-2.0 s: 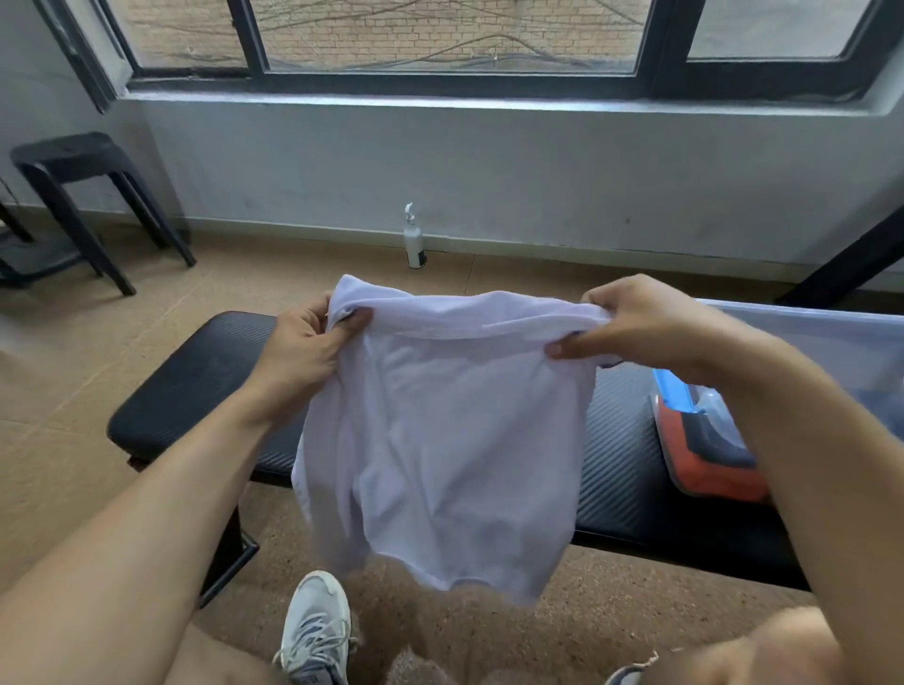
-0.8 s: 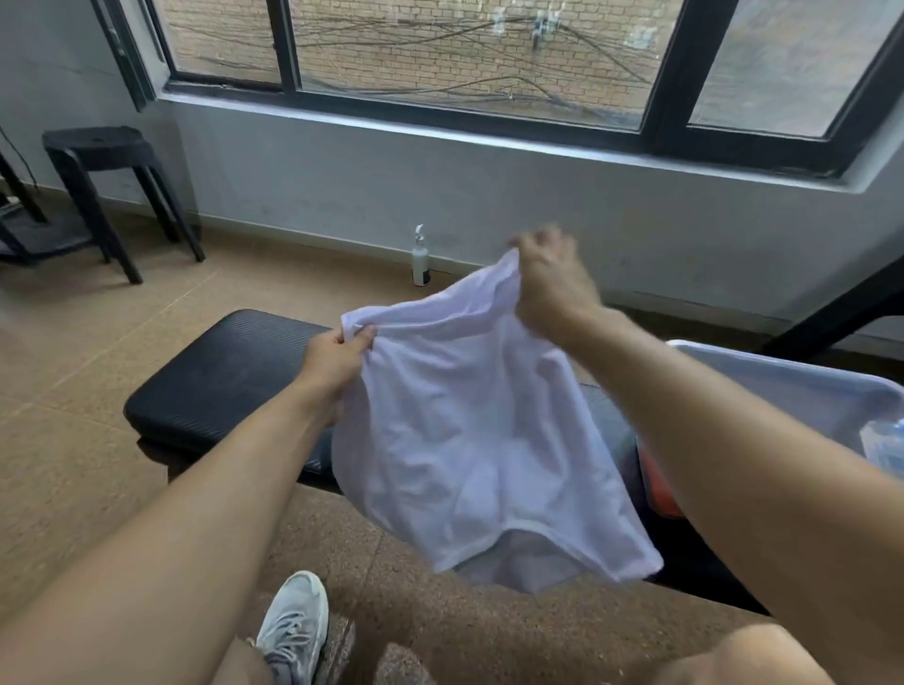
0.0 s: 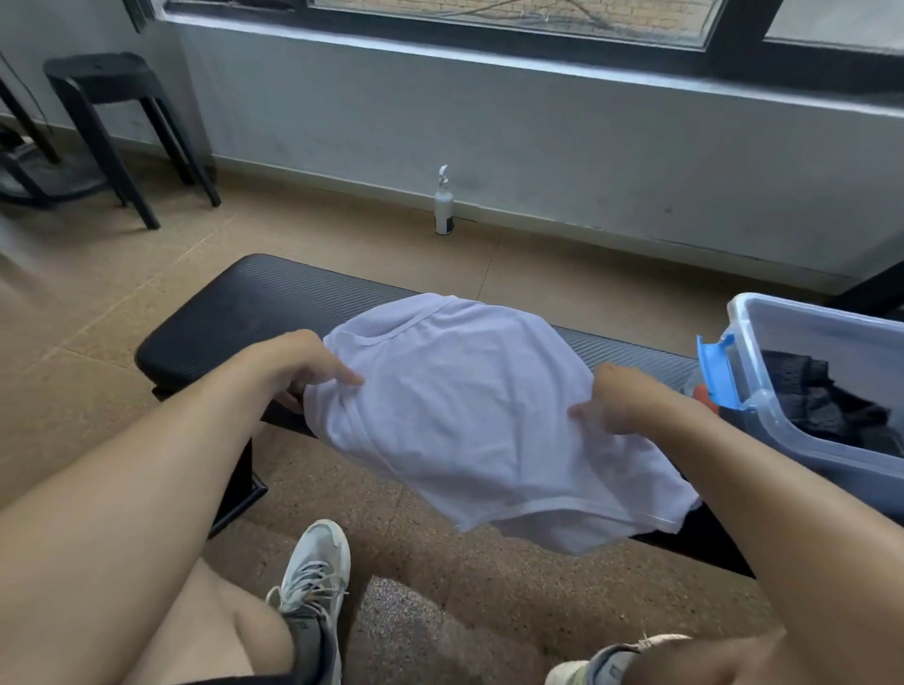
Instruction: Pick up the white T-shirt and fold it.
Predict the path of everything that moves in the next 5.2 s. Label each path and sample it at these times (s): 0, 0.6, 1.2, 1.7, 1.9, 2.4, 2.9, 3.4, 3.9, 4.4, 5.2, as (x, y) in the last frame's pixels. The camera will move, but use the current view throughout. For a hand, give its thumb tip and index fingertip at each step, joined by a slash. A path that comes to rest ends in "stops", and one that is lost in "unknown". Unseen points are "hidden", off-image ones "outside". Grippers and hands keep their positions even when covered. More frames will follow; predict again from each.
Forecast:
white T-shirt: (473, 417) (483, 402) (503, 388) (505, 366) (495, 381) (486, 405) (484, 408) (444, 386) (459, 388) (500, 380) (486, 426)
left hand: (367, 382)/(327, 371) (379, 337)/(372, 333) (395, 317)/(369, 306) (368, 255)/(370, 263) (339, 291)/(343, 298) (384, 351)/(346, 339) (458, 345)/(446, 334) (541, 413)/(527, 423) (493, 459)/(486, 462) (378, 411)/(384, 419) (378, 344)/(389, 359)
right hand: (577, 404)/(601, 389) (566, 355)/(562, 323) (459, 442)/(465, 442) (455, 414)/(488, 422) (427, 493)/(443, 477) (609, 408)/(605, 395) (574, 423)/(593, 357) (553, 375)/(527, 347) (550, 330)/(556, 341) (616, 286)/(603, 298) (615, 366)/(596, 373)

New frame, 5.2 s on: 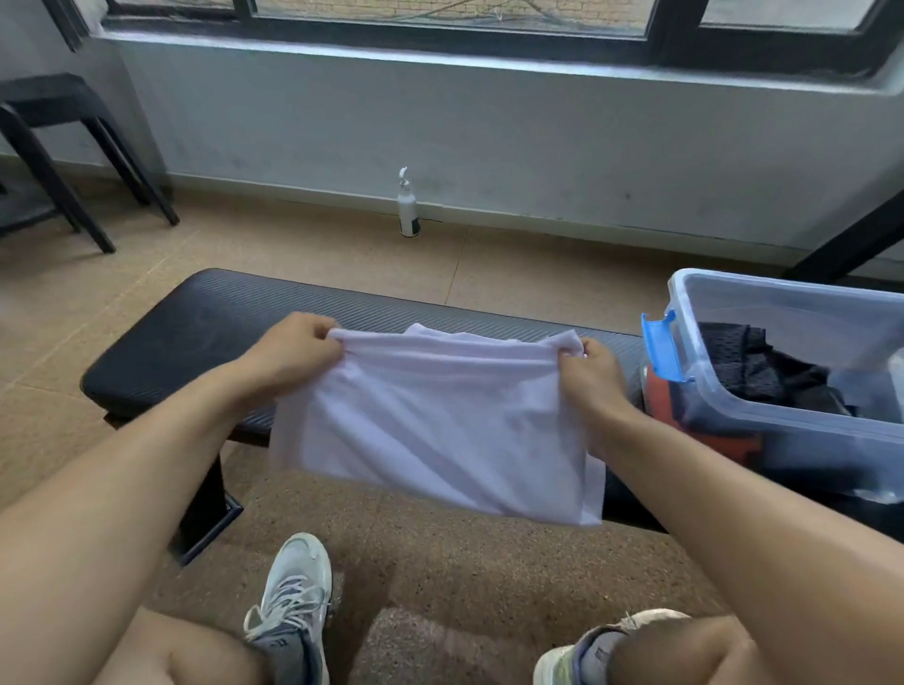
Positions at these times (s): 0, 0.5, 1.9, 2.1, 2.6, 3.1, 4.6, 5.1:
white T-shirt: (445, 421) (468, 411) (416, 417) (423, 423) (419, 381) (468, 431) (458, 409) (471, 317)
left hand: (330, 349)/(342, 362) (400, 329)/(366, 308) (444, 399)/(476, 361) (479, 389)/(485, 360) (474, 420)/(474, 383) (465, 385)/(463, 399) (432, 350)/(434, 343) (417, 292)/(414, 279)
right hand: (567, 350)/(550, 359) (593, 345)/(578, 350) (482, 386)/(467, 373) (485, 423)/(461, 386) (489, 351)/(496, 347) (510, 351)/(523, 359) (479, 396)/(489, 317) (518, 312)/(532, 307)

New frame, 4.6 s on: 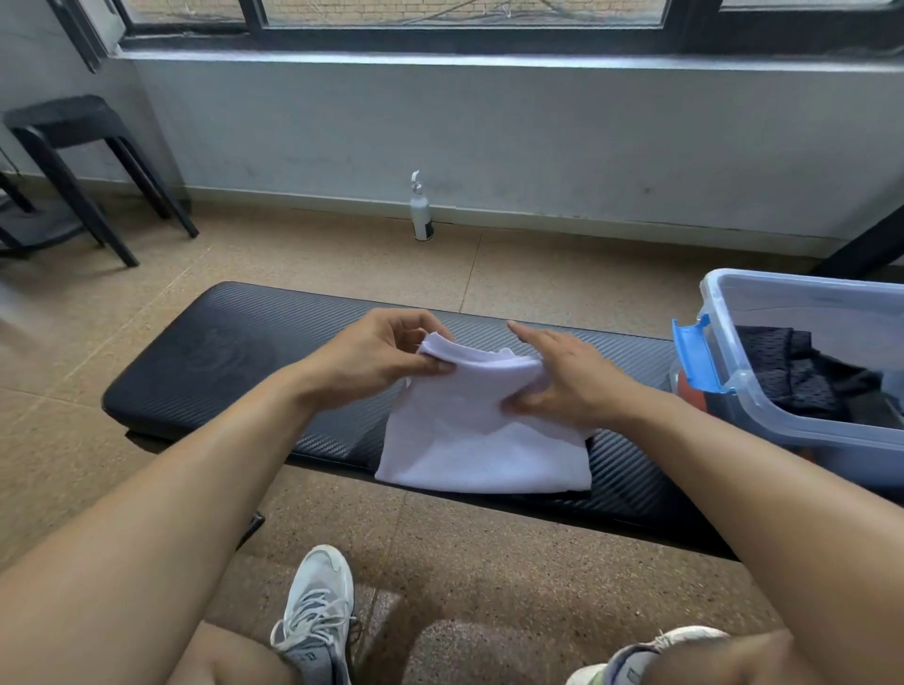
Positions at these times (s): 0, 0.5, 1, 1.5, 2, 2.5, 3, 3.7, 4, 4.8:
white T-shirt: (477, 424) (489, 329) (490, 415) (494, 412) (470, 431) (477, 409) (498, 430) (491, 426) (498, 430) (501, 423)
left hand: (449, 364)/(451, 357) (433, 305)/(429, 291) (425, 400)/(444, 387) (502, 439)/(507, 397) (430, 426)/(467, 417) (462, 521)/(461, 435) (453, 394)/(466, 384) (464, 419)/(445, 402) (482, 407)/(470, 387) (498, 387)/(480, 323)
right hand: (499, 410)/(507, 325) (539, 323)/(554, 317) (546, 426)/(529, 411) (531, 484)/(518, 423) (511, 547)/(473, 448) (516, 433)/(513, 432) (529, 395)/(526, 396) (504, 409)/(509, 363) (493, 425)/(492, 351) (504, 398)/(503, 370)

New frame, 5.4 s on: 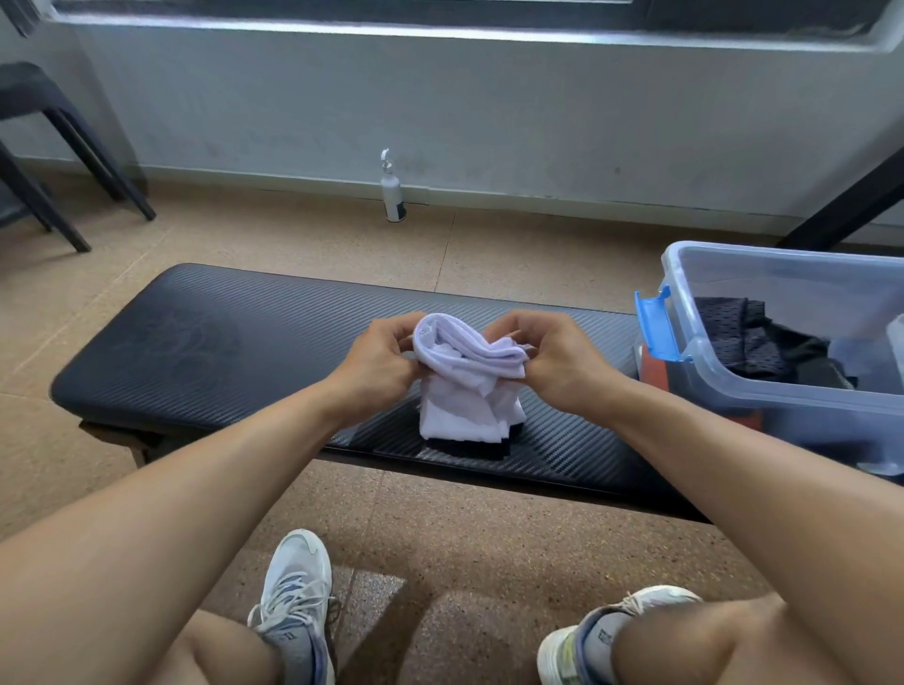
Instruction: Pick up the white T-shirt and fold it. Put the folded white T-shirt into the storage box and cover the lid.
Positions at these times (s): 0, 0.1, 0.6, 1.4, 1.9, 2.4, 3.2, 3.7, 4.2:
white T-shirt: (469, 379) (469, 388) (470, 405) (614, 285) outside (865, 350) (847, 377) (847, 381) (870, 380)
left hand: (452, 362)/(461, 340) (445, 370)/(459, 357) (459, 419)/(468, 360) (596, 314)/(552, 258) (775, 292)/(742, 221) (813, 367)/(772, 294) (760, 351)/(761, 355) (780, 346)/(727, 381) outside
right hand: (490, 370)/(482, 352) (506, 374)/(488, 369) (478, 431)/(485, 365) (595, 267)/(614, 215) (894, 206)/outside (852, 312)/(842, 302) (877, 389)/(837, 354) (839, 361)/(815, 333) outside

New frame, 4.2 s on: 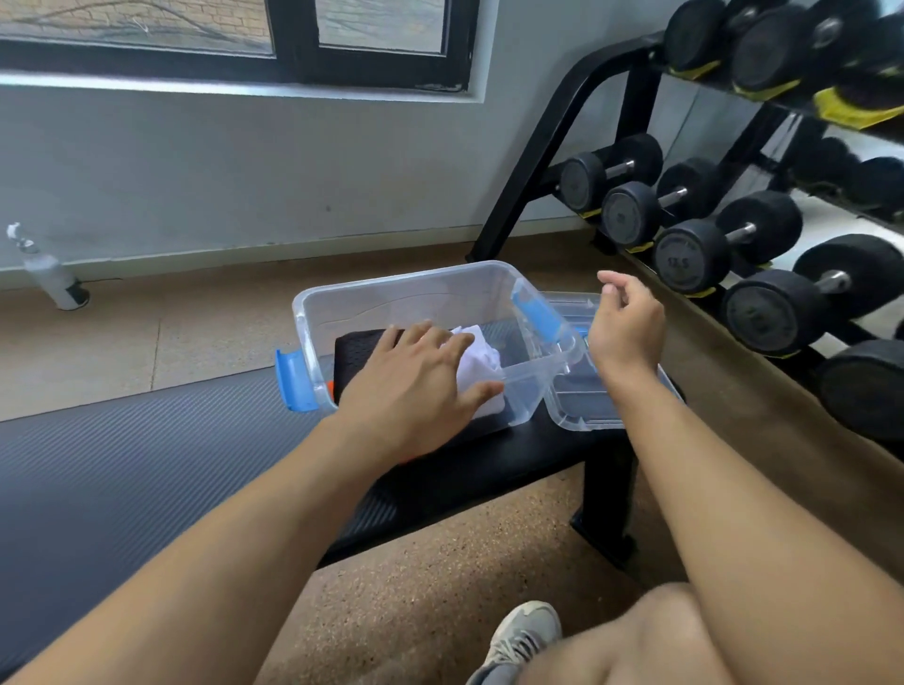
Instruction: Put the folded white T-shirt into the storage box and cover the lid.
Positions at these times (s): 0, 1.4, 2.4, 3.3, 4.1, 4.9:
clear plastic storage box with blue latches: (431, 346) (431, 346) (429, 381) (366, 375) stops
clear box lid with blue handle: (582, 367) (432, 324) (418, 329) (353, 325) stops
left hand: (501, 372)/(474, 328) (358, 308)/(336, 307) (336, 324)/(312, 298) (250, 325)/(242, 294) (247, 343)/(187, 318) (269, 327)/(205, 299)
right hand: (613, 290)/(600, 274) (426, 290)/(403, 281) (459, 292)/(453, 276) (479, 297)/(488, 279) (464, 309)/(475, 314) (467, 307)/(490, 285)

